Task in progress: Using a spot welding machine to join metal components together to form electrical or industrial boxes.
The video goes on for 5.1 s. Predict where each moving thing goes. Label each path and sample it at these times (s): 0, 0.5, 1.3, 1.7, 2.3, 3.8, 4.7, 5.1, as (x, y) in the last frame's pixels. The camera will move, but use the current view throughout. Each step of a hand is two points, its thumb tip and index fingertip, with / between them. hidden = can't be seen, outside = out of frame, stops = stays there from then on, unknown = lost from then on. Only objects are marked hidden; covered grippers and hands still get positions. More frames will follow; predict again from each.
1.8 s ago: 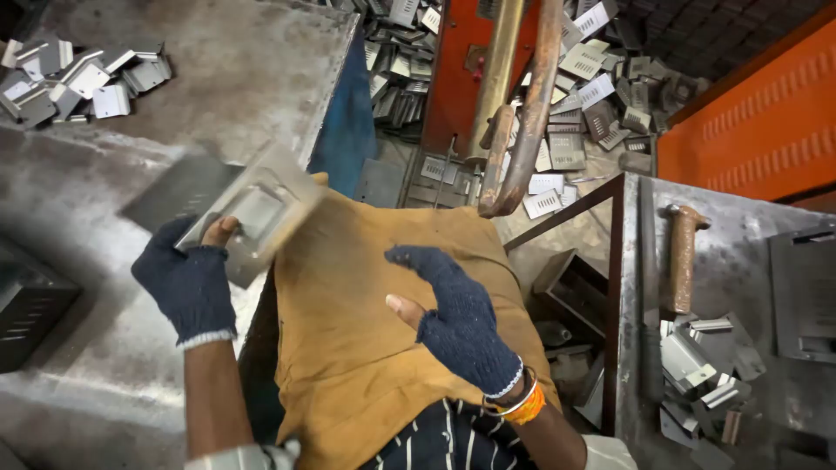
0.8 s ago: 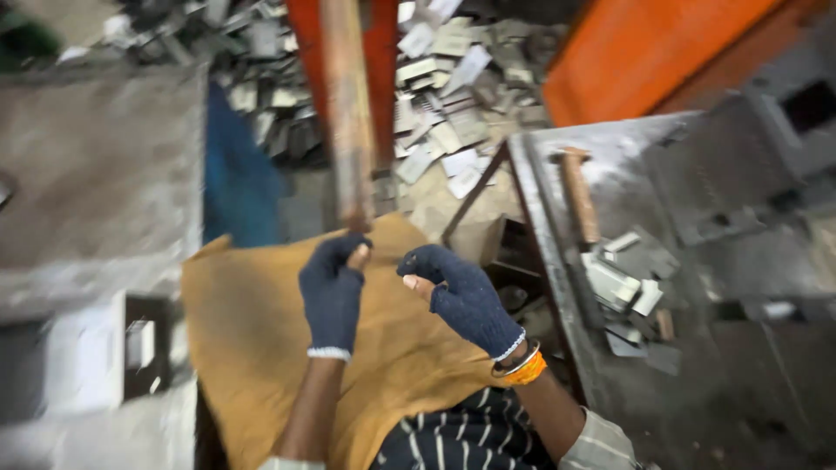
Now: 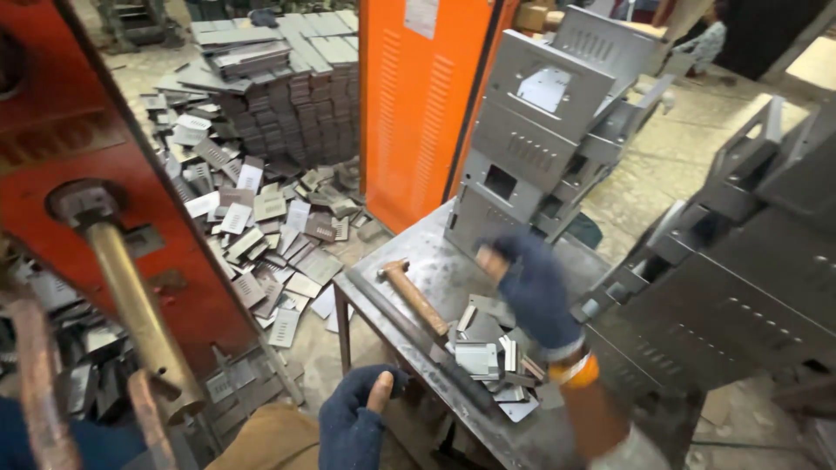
U-shaped sheet metal box with window cutout: (562, 76) (546, 79) (398, 338) outside (182, 469) (167, 451) (177, 438) (204, 426)
small bent metal bracket: (477, 359) (477, 359) (477, 359) (477, 359) (477, 359) (451, 331) (414, 280) (208, 405)
left hand: (384, 380)/(393, 379) (389, 368)/(396, 364) (316, 355)/(341, 341) outside outside/(66, 459) (169, 365)/(184, 375) (144, 358)/(152, 380) (106, 395)/(113, 421)
right hand: (482, 256)/(489, 244) (550, 89)/(579, 65) (418, 300)/(417, 289) (296, 418)/(286, 392) (232, 426)/(230, 411) (448, 312)/(449, 303) (415, 277)/(427, 265) (233, 405)/(210, 388)

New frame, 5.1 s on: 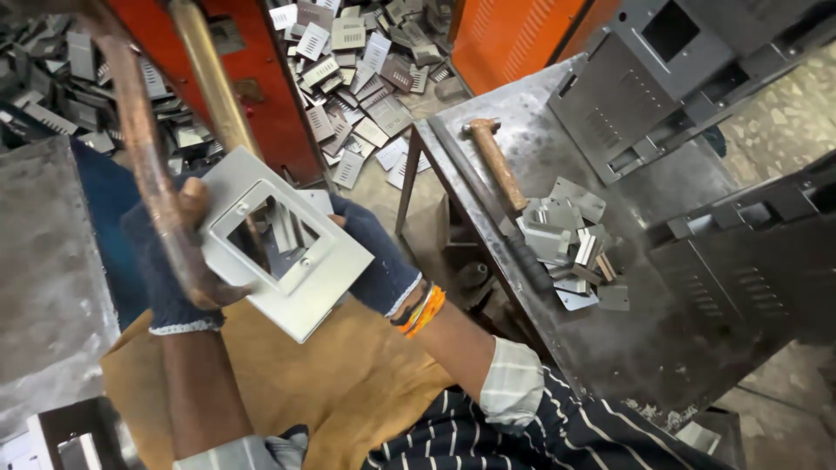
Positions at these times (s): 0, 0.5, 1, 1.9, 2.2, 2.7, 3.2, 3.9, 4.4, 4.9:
U-shaped sheet metal box with window cutout: (278, 243) (281, 252) (285, 275) (305, 280) (303, 281) (308, 278) (303, 278) (314, 272) (290, 250) (234, 245)
small bent metal bracket: (303, 215) (249, 260) (242, 279) (256, 273) (249, 276) (261, 280) (247, 281) (261, 276) (241, 259) (211, 261)
left hand: (198, 186)/(203, 212) (188, 202)/(205, 209) (190, 205)/(208, 215) (216, 215)/(229, 229) (217, 213)/(226, 228) (224, 223)/(229, 237) (222, 225)/(217, 222) (218, 228)/(223, 229) (161, 228)/(189, 249) (179, 315)/(129, 240)
right hand: (313, 228)/(292, 208) (285, 248)/(269, 239) (277, 273)/(254, 275) (269, 296)/(262, 292) (263, 295)/(257, 292) (286, 297)/(275, 290) (268, 297)/(270, 302) (283, 291)/(269, 283) (380, 223)/(337, 233) (273, 220)/(266, 223)

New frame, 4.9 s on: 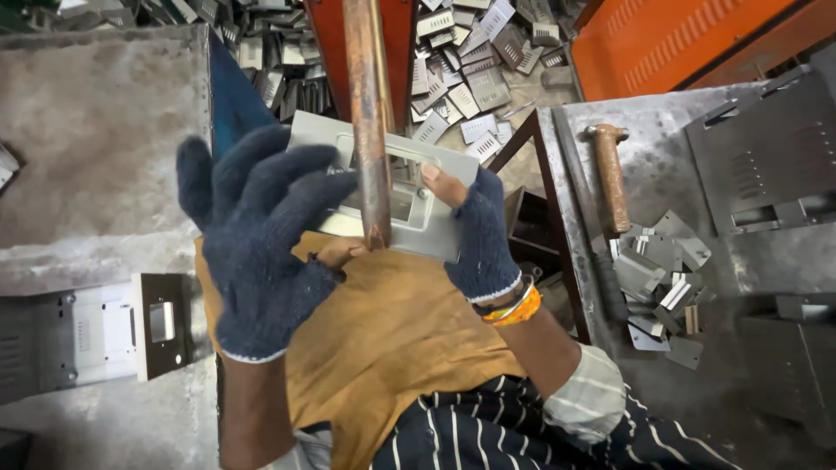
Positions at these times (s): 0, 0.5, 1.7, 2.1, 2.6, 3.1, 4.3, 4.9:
U-shaped sheet metal box with window cutout: (385, 187) (364, 191) (377, 186) (376, 184) (388, 198) (431, 188) (81, 322) (81, 322)
small bent metal bracket: (398, 202) hidden hidden hidden (396, 218) (429, 213) hidden hidden
left hand: (366, 248)/(322, 155) (401, 260)/(374, 222) (388, 271)/(375, 233) (399, 263)/(371, 200) (272, 226)/(285, 166) (283, 234)/(316, 210) outside/(47, 377) (467, 261)/(472, 261)
right hand: (435, 175)/(417, 174) (412, 170)/(399, 173) (419, 173)/(402, 170) (427, 176)/(407, 162) (431, 191)/(415, 179) (475, 187)/(454, 176) (307, 342)/(303, 308) (521, 212)/(521, 211)

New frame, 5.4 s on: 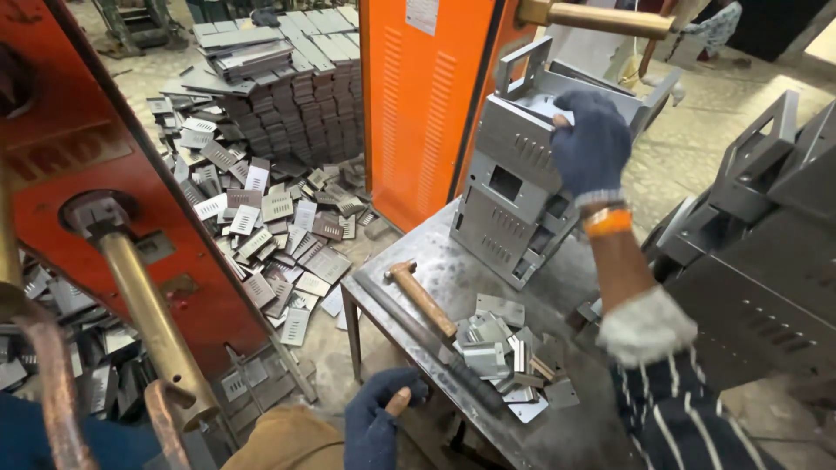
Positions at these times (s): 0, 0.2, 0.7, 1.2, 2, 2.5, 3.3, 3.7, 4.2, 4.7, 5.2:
U-shaped sheet metal box with window cutout: (555, 120) (560, 120) (580, 59) (373, 323) outside (219, 456) outside outside outside outside outside
small bent metal bracket: hidden hidden hidden hidden (475, 340) (475, 340) (475, 340) (469, 319) (346, 394) (358, 400) (293, 424)
left hand: (404, 391)/(410, 377) (414, 372)/(425, 366) (369, 351)/(386, 342) (269, 423)/(321, 371) outside outside (154, 469)/(164, 455) outside outside outside outside
right hand: (558, 117)/(559, 104) (544, 119)/(548, 112) (624, 17)/(631, 28) (370, 286)/(412, 302) (252, 437)/(255, 467) (353, 400)/(360, 430) (466, 354)/(468, 334) (493, 301)/(499, 304) (356, 394)/(356, 369) (395, 347)/(346, 376) (330, 442)/(309, 398)

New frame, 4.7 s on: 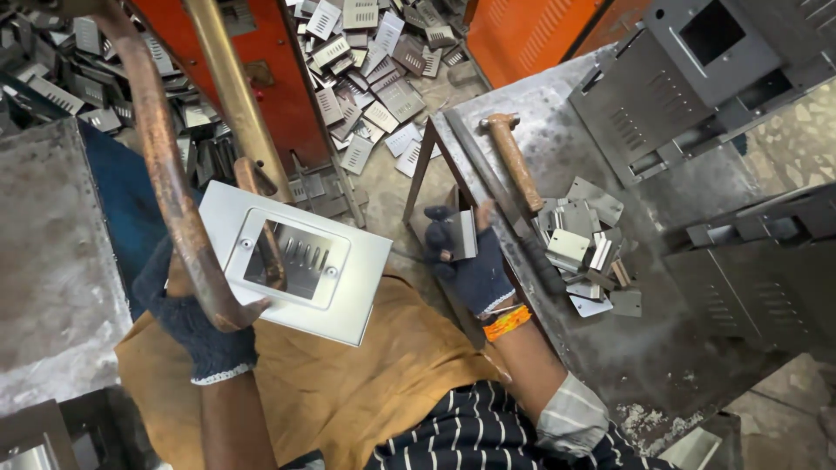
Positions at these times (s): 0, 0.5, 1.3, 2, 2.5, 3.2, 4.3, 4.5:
U-shaped sheet metal box with window cutout: (293, 262) (305, 259) (324, 288) (332, 290) (336, 290) stops
small bent metal bracket: (462, 235) (386, 237) (292, 286) (296, 293) stops
left hand: (204, 247)/(196, 229) (169, 237)/(197, 266) (227, 248)/(252, 229) (254, 236)/(262, 227) (258, 248)/(243, 235) (259, 258)/(238, 250) (239, 243)/(247, 234) (249, 242)/(251, 234)
right hand: (489, 204)/(431, 215) (399, 269)/(389, 224) (301, 306)/(289, 297) (303, 312)/(286, 303) (301, 310)/(285, 296) (298, 313)/(284, 296) (304, 312)/(288, 280) (305, 313)/(289, 286)

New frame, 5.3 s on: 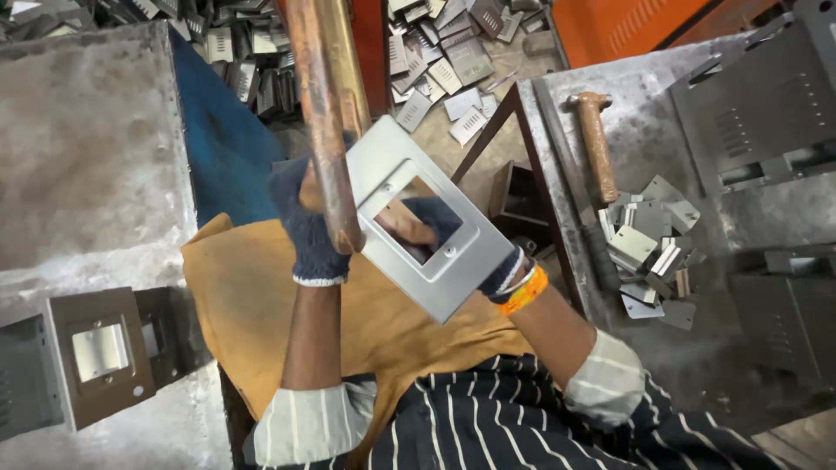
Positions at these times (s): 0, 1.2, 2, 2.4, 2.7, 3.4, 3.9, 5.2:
U-shaped sheet metal box with window cutout: (423, 219) (356, 183) (358, 190) (367, 183) (370, 183) (388, 205) (411, 300) hidden
small bent metal bracket: (398, 222) hidden hidden hidden (380, 200) (393, 209) (406, 306) hidden
left hand: (338, 167)/(319, 166) (359, 264)/(367, 203) (390, 277)/(381, 216) (393, 247)/(361, 174) (369, 245)/(301, 145) (387, 276)/(320, 171) (300, 261)/(341, 261) (453, 258)/(457, 251)
right hand: (396, 229)/(384, 230) (401, 174)/(405, 170) (410, 174)/(410, 172) (418, 165)/(415, 162) (424, 168)/(421, 165) (440, 176)/(431, 161) (455, 276)/(458, 261) (598, 200)/(607, 188)

